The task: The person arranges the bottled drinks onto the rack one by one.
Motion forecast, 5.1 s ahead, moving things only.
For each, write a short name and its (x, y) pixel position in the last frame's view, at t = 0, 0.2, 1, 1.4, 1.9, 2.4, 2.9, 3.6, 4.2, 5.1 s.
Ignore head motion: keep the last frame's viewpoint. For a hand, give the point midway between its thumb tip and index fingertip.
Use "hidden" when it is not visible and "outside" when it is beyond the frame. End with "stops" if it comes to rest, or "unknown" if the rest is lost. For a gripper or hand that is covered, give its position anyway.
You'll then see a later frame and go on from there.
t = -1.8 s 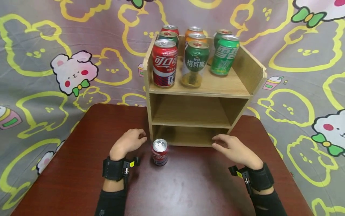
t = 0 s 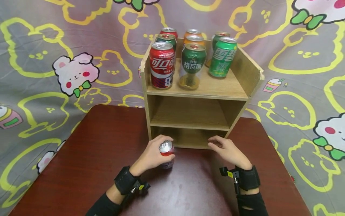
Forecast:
red Coca-Cola can: (167, 155) (173, 148) (204, 114) (222, 94) (228, 78) (228, 75) (227, 72) (228, 71) (228, 71) (231, 70)
left hand: (174, 149) (182, 143) (219, 105) (239, 84) (244, 64) (245, 61) (244, 58) (244, 53) (235, 54) (240, 60)
right hand: (208, 144) (207, 145) (202, 148) (202, 148) (202, 148) (203, 148) (203, 148) (201, 148) (200, 150) (198, 151)

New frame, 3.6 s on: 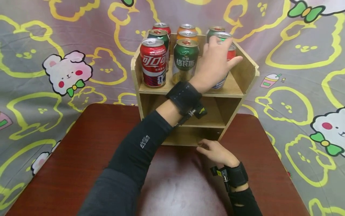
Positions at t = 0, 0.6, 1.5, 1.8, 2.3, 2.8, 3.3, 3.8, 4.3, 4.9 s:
left hand: (239, 48) (230, 50) (235, 56) stops

